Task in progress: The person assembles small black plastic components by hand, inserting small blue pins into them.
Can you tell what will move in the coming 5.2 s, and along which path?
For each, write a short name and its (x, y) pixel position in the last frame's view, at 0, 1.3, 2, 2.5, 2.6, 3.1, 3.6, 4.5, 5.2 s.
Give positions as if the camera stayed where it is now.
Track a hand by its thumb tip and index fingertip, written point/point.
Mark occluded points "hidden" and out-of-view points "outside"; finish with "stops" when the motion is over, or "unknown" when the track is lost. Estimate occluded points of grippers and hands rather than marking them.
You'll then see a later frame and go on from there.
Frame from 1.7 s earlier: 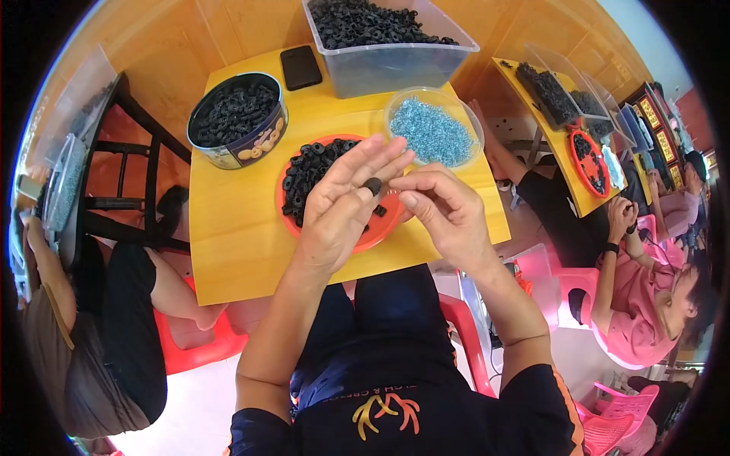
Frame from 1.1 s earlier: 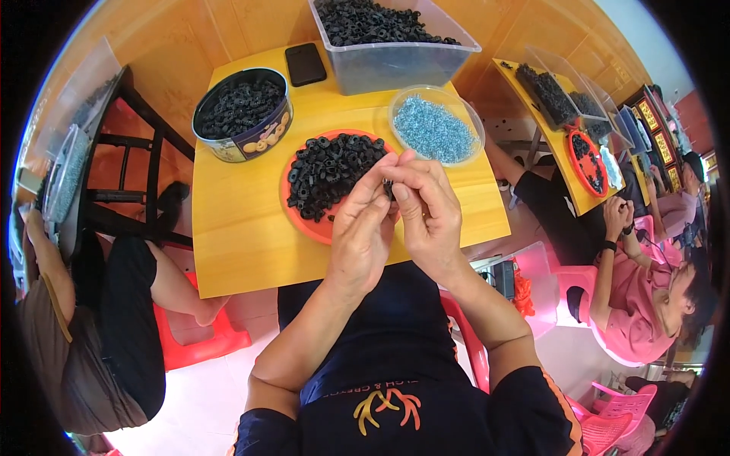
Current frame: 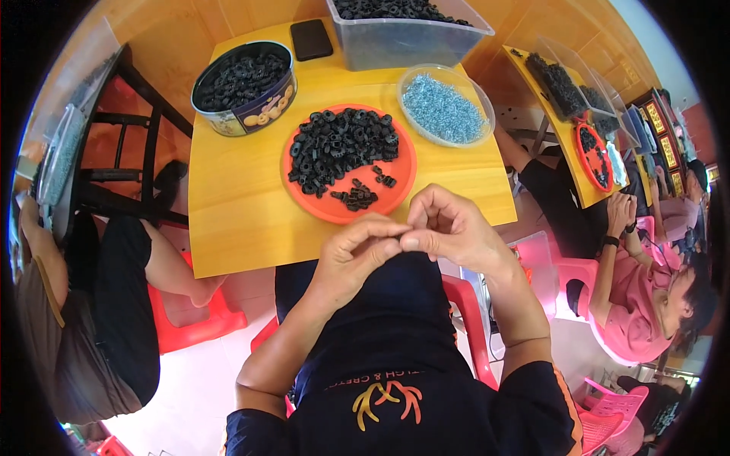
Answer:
black plastic ring: hidden (374, 250) (366, 213) (374, 211) (374, 212) (381, 213) (390, 239) (369, 213) hidden
small black plastic insert: hidden hidden (378, 205) (383, 207) (384, 208) (388, 212) (395, 239) (381, 211) hidden
left hand: (396, 245)/(405, 230) (368, 255)/(376, 243) (359, 220)/(365, 205) (369, 219)/(374, 201) (371, 220)/(374, 200) (378, 221)/(377, 208) (385, 240)/(387, 229) (364, 217)/(367, 205) (371, 226)/(374, 217)
right hand: (407, 240)/(412, 226) (379, 174)/(386, 166) (388, 207)/(383, 197) (392, 213)/(391, 197) (392, 215)/(393, 200) (403, 214)/(403, 206) (408, 239)/(415, 232) (400, 208)/(404, 208) (369, 223)/(390, 225)

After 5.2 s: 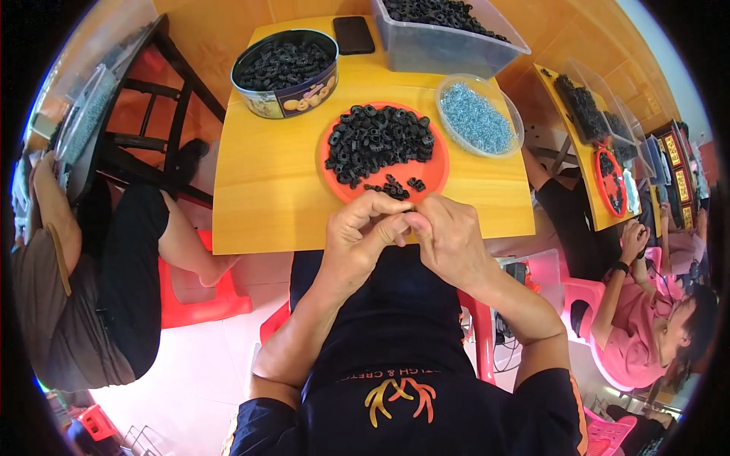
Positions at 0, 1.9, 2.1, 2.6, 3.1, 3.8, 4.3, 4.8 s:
black plastic ring: hidden (411, 153) (412, 158) (417, 177) (419, 186) (415, 194) (412, 198) (413, 200)
left hand: (405, 221)/(408, 212) (364, 194)/(371, 183) (387, 177)/(391, 160) (407, 191)/(412, 177) (417, 194)/(419, 180) (413, 200)/(417, 190) (408, 203)/(412, 193) (409, 207)/(412, 197)
right hand: (403, 217)/(422, 222) (405, 159)/(407, 143) (419, 170)/(418, 152) (427, 188)/(422, 169) (421, 196)/(417, 185) (465, 163)/(464, 158) (469, 93)/(470, 90) (471, 89)/(471, 88)

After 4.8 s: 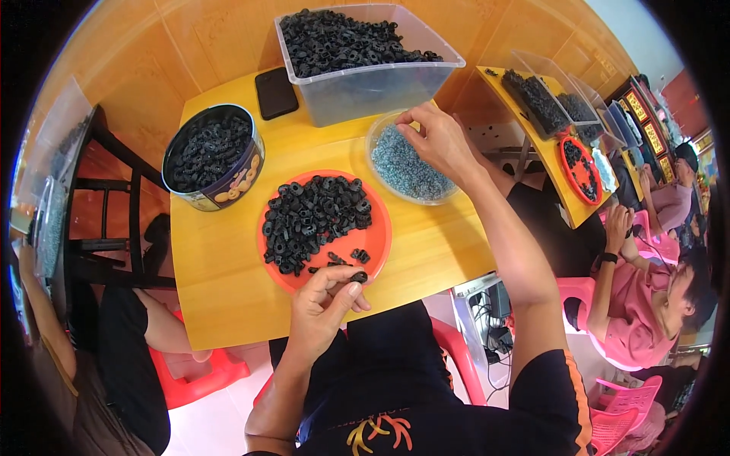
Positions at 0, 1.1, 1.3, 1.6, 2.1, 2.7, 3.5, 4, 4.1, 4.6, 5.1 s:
black plastic ring: (358, 277) (343, 269) (347, 267) (350, 281) (365, 320) (354, 312) (337, 294) (341, 287) (343, 285) (341, 286) (350, 287)
small black plastic insert: hidden hidden hidden hidden hidden (360, 252) (357, 254) (352, 280) (353, 279) (352, 281) (358, 283)
small blue pin: hidden (396, 169) (364, 249) (354, 276) hidden hidden hidden hidden hidden hidden hidden
left hand: (355, 286)/(357, 273) (341, 279)/(343, 266) (345, 277)/(345, 261) (345, 293)/(347, 275) (362, 328)/(366, 315) (350, 319)/(355, 307) (334, 304)/(338, 292) (340, 295)/(340, 281) (341, 295)/(341, 281) (340, 295)/(341, 280) (349, 295)/(350, 282)
right hand: (405, 127)/(407, 125) (406, 169)/(401, 170) (379, 247)/(373, 242) (366, 278)/(366, 275) (378, 317)/(386, 312) (364, 259)/(364, 246) (360, 247)/(352, 246) (359, 277)/(354, 272) (362, 275)/(353, 268) (361, 285)/(356, 270) (367, 287)/(366, 277)

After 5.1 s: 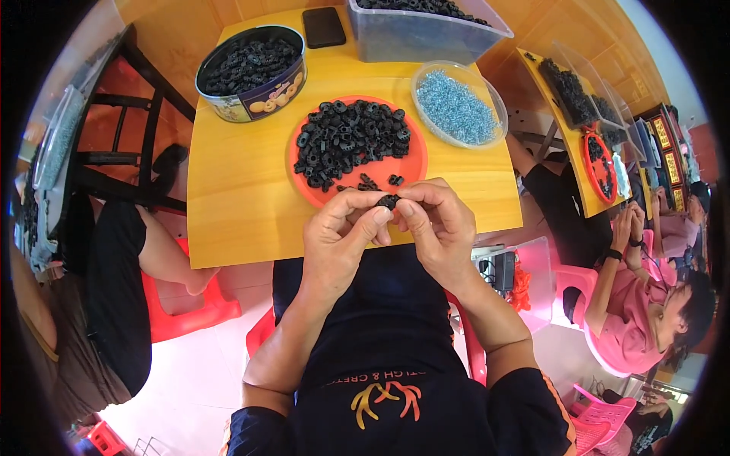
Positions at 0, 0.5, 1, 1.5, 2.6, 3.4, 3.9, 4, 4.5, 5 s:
black plastic ring: (386, 203) (392, 214) (388, 222) (396, 236) (386, 204) (391, 206) (387, 205) (386, 206) (376, 189) (378, 168)
left hand: (384, 210)/(386, 198) (389, 223)/(388, 204) (384, 232)/(377, 216) (391, 239)/(389, 229) (381, 211)/(381, 193) (389, 216)/(385, 197) (381, 207)/(386, 195) (380, 210)/(386, 197) (364, 190)/(372, 180) (368, 176)/(371, 164)
right hand: (403, 206)/(404, 194) (405, 220)/(414, 206) (416, 227)/(415, 219) (417, 238)/(426, 233) (404, 206)/(404, 197) (405, 210)/(410, 204) (405, 210)/(408, 208) (401, 209)/(402, 209) (413, 186)/(389, 182) (417, 169)/(394, 187)

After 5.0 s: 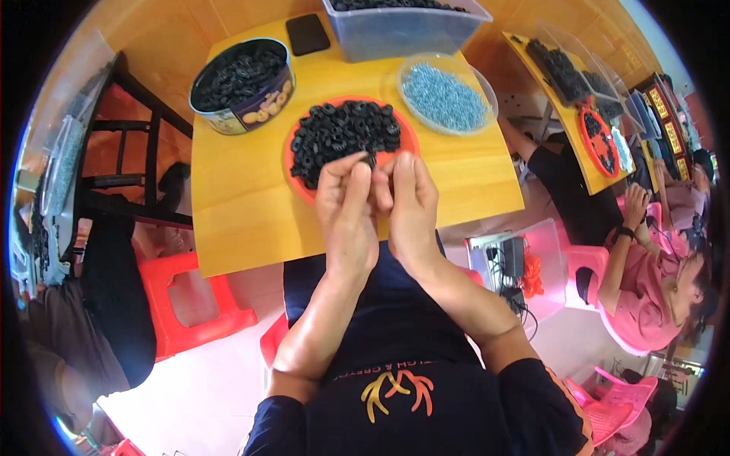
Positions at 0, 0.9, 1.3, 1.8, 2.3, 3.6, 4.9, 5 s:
black plastic ring: (368, 161) (282, 190) (272, 203) (289, 208) (324, 219) (395, 227) stops
small black plastic insert: hidden hidden hidden hidden hidden (407, 244) (407, 228) (407, 229)
left hand: (360, 169)/(362, 158) (270, 195)/(279, 181) (261, 209)/(268, 193) (281, 213)/(288, 199) (314, 224)/(319, 211) (385, 231)/(386, 215) (388, 237)/(389, 220) (388, 237)/(389, 220)
right hand: (407, 158)/(387, 178) (369, 283)/(372, 277) (364, 271)/(365, 269) (386, 268)/(386, 265) (413, 262)/(405, 253) (411, 256)/(417, 240) (419, 236)/(411, 217) (419, 238)/(410, 219)

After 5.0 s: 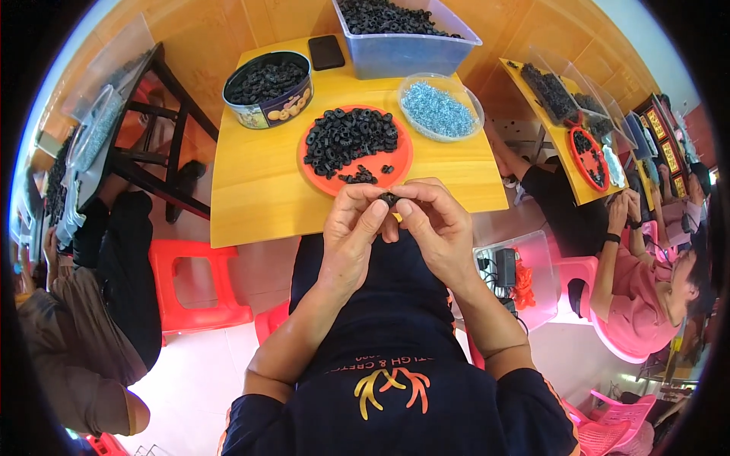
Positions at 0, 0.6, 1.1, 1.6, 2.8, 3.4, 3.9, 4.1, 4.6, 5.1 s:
black plastic ring: (387, 201) (389, 203) (395, 206) (409, 235) (383, 211) (375, 188) (371, 180) (371, 185) (372, 183) hidden
small black plastic insert: (395, 199) (397, 201) hidden hidden (390, 211) (383, 192) (379, 179) (377, 184) hidden hidden
left hand: (379, 206)/(381, 193) (379, 207)/(382, 196) (388, 212)/(390, 202) (402, 241)/(405, 230) (374, 213)/(375, 204) (368, 190)/(371, 184) (364, 181)/(368, 174) (362, 187)/(367, 180) (366, 188)/(369, 182) (256, 76)/(249, 65)
right hand: (404, 207)/(397, 191) (406, 209)/(404, 195) (411, 211)/(413, 199) (422, 240)/(426, 233) (392, 222)/(405, 212) (381, 195)/(397, 193) (389, 182)/(396, 191) (379, 189)/(389, 188) (379, 187)/(389, 193) (424, 153)/(428, 151)

